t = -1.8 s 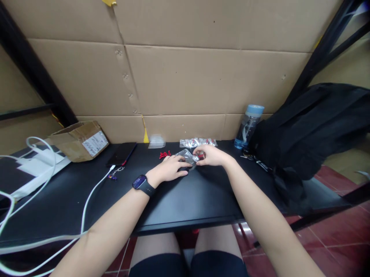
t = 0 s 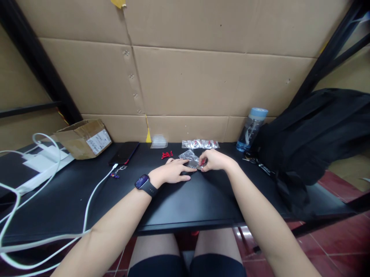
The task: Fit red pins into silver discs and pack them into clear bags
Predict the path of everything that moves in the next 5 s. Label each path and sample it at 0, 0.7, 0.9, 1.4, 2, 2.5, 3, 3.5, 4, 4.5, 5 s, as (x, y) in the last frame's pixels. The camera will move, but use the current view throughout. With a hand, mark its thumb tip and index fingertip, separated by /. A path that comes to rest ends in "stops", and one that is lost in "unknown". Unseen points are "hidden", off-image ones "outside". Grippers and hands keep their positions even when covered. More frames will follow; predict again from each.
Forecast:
clear plastic bag: (190, 158) (188, 158) (188, 159) (189, 165) (189, 157) (188, 161) (188, 159) (191, 156) (215, 146) hidden hidden
silver discs with red pins: (202, 162) (197, 158) (194, 158) (190, 158) (193, 157) (191, 160) (191, 159) (192, 156) (216, 146) hidden hidden
left hand: (189, 178)/(196, 171) (189, 180)/(197, 172) (190, 181)/(197, 173) (187, 166)/(181, 172) (183, 160)/(182, 163) (184, 162)/(183, 161) (181, 160)/(184, 152) (183, 163)/(183, 152) (183, 163)/(184, 154) (184, 164)/(186, 157) (161, 155)/(167, 150)
right hand: (203, 171)/(199, 167) (196, 165)/(195, 159) (192, 161)/(194, 154) (194, 158)/(193, 159) (197, 161)/(198, 162) (191, 168)/(189, 162) (194, 163)/(190, 154) (196, 158)/(194, 150) (216, 149)/(215, 143) (204, 150)/(203, 149) (203, 159)/(202, 155)

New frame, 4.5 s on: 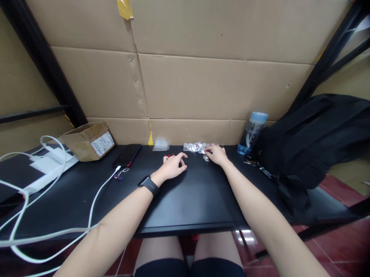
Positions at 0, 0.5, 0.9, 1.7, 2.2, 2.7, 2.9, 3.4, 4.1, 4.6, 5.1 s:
silver disc: (206, 158) (208, 156) (208, 156) (208, 157) (202, 159) (193, 154) (191, 154) (193, 154) (188, 164) (191, 168) (191, 168)
red pin: hidden hidden hidden (175, 160) (184, 159) (187, 156) (186, 155) (189, 156) (189, 163) (193, 166) (193, 166)
left hand: (186, 167)/(188, 160) (163, 158)/(169, 153) (170, 158)/(178, 157) (173, 159)/(176, 161) (182, 160)/(181, 161) (186, 156)/(186, 157) (185, 156)/(185, 156) (186, 155)/(186, 155) (189, 169)/(192, 159) (165, 157)/(165, 158) (165, 162)/(166, 163)
right hand: (206, 153)/(204, 152) (205, 162)/(204, 158) (206, 162)/(204, 159) (206, 161)/(205, 159) (201, 167)/(197, 159) (189, 162)/(189, 151) (187, 163)/(187, 152) (189, 154)/(190, 156) (191, 160)/(192, 163) (203, 169)/(200, 162) (203, 168)/(199, 161)

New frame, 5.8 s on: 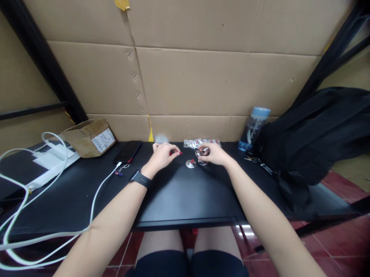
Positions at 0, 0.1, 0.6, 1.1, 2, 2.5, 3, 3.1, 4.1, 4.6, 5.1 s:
silver disc: (190, 164) (190, 164) (190, 164) (190, 164) (190, 164) (187, 155) (188, 155) (186, 156) (197, 151) (194, 158) (204, 149)
silver disc: (202, 152) (201, 150) (191, 148) (191, 149) (193, 153) (188, 153) (188, 154) (187, 155) (197, 149) (195, 156) (204, 147)
clear plastic bag: hidden hidden hidden hidden hidden (160, 139) (160, 139) (160, 139) (160, 139) (160, 138) (190, 157)
left hand: (179, 153)/(179, 154) (180, 151)/(180, 153) (184, 149)/(184, 150) (184, 149)/(184, 150) (185, 155)/(185, 156) (182, 153)/(182, 154) (185, 155)/(184, 155) (185, 156)/(184, 156) (160, 150)/(162, 145) (158, 147)/(162, 142) (186, 164)/(191, 165)
right hand: (200, 159)/(198, 151) (197, 157)/(195, 147) (186, 155)/(187, 145) (186, 153)/(188, 147) (189, 154)/(189, 152) (190, 153)/(189, 156) (188, 153)/(185, 147) (188, 155)/(183, 152) (192, 156)/(191, 146) (192, 165)/(189, 155) (198, 154)/(197, 145)

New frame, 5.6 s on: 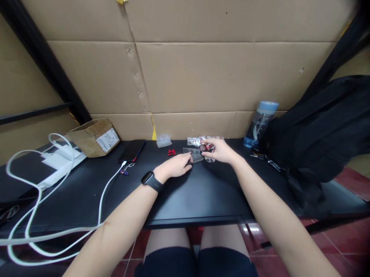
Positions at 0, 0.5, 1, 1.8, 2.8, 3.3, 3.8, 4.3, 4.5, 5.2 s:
silver disc: (207, 148) (203, 158) (200, 156) (193, 154) (192, 153) (191, 153) (195, 150) (199, 148) hidden hidden
silver disc: (208, 147) (204, 156) (201, 155) (194, 153) (193, 152) (192, 152) (196, 149) (200, 147) hidden hidden
clear plastic bag: (193, 155) (189, 151) (187, 153) (188, 155) (192, 154) (190, 153) (190, 153) (196, 148) (196, 144) (195, 145)
left hand: (191, 166)/(192, 163) (189, 167)/(193, 162) (187, 171)/(192, 166) (187, 173)/(194, 167) (191, 172)/(191, 160) (186, 155)/(182, 150) (184, 155)/(187, 145) (184, 154)/(185, 144) (184, 154)/(185, 148) (169, 152)/(170, 149)
right hand: (203, 153)/(199, 144) (201, 166)/(196, 158) (195, 165)/(195, 156) (194, 158)/(192, 151) (196, 172)/(195, 161) (197, 154)/(195, 146) (197, 155)/(192, 150) (201, 149)/(199, 143) (205, 146)/(200, 143) (204, 157)/(200, 150)

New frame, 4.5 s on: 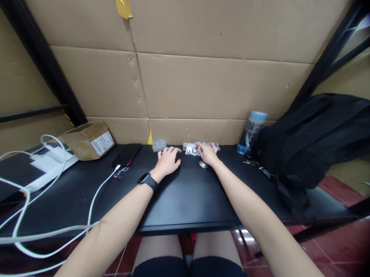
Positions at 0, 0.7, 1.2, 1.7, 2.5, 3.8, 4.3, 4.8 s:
silver disc: (203, 163) (202, 161) (204, 161) (202, 160) (200, 156) (189, 151) (190, 152) (190, 155)
red pin: hidden hidden (169, 159) (169, 161) (174, 154) (184, 152) (184, 154) (184, 156)
left hand: (179, 160)/(181, 153) (164, 157)/(166, 154) (166, 159)/(168, 159) (165, 163)/(166, 160) (175, 156)/(175, 156) (184, 152)/(182, 146) (184, 155)/(184, 147) (183, 156)/(180, 146)
right hand: (201, 152)/(195, 149) (199, 162)/(196, 156) (202, 169)/(200, 161) (200, 167)/(198, 160) (195, 163)/(195, 157) (185, 154)/(188, 152) (185, 158)/(188, 153) (183, 163)/(187, 155)

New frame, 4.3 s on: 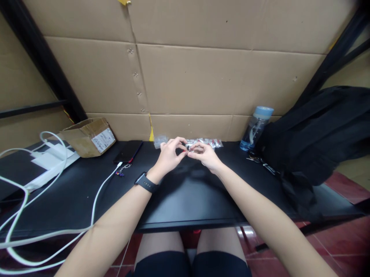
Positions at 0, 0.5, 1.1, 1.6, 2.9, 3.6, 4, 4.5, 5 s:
silver disc: (193, 149) (193, 152) (193, 150) (188, 155) (192, 164) stops
red pin: (188, 151) (187, 153) (191, 152) (190, 156) (194, 164) stops
silver disc: hidden hidden hidden hidden (206, 158) (195, 149) (194, 148) (194, 148) (193, 151)
red pin: hidden hidden hidden hidden (172, 154) (187, 148) stops
left hand: (187, 152)/(187, 144) (186, 152)/(183, 143) (189, 153)/(185, 144) (191, 160)/(192, 147) (170, 152)/(174, 148) (186, 148)/(187, 142) (185, 150)/(188, 141) (184, 150)/(187, 140) (187, 149)/(186, 140)
right hand: (188, 155)/(191, 150) (186, 160)/(190, 152) (191, 152)/(190, 153) (193, 153)/(192, 155) (205, 162)/(203, 155) (190, 157)/(191, 144) (188, 156)/(191, 144) (189, 155)/(191, 146) (191, 149)/(189, 151)

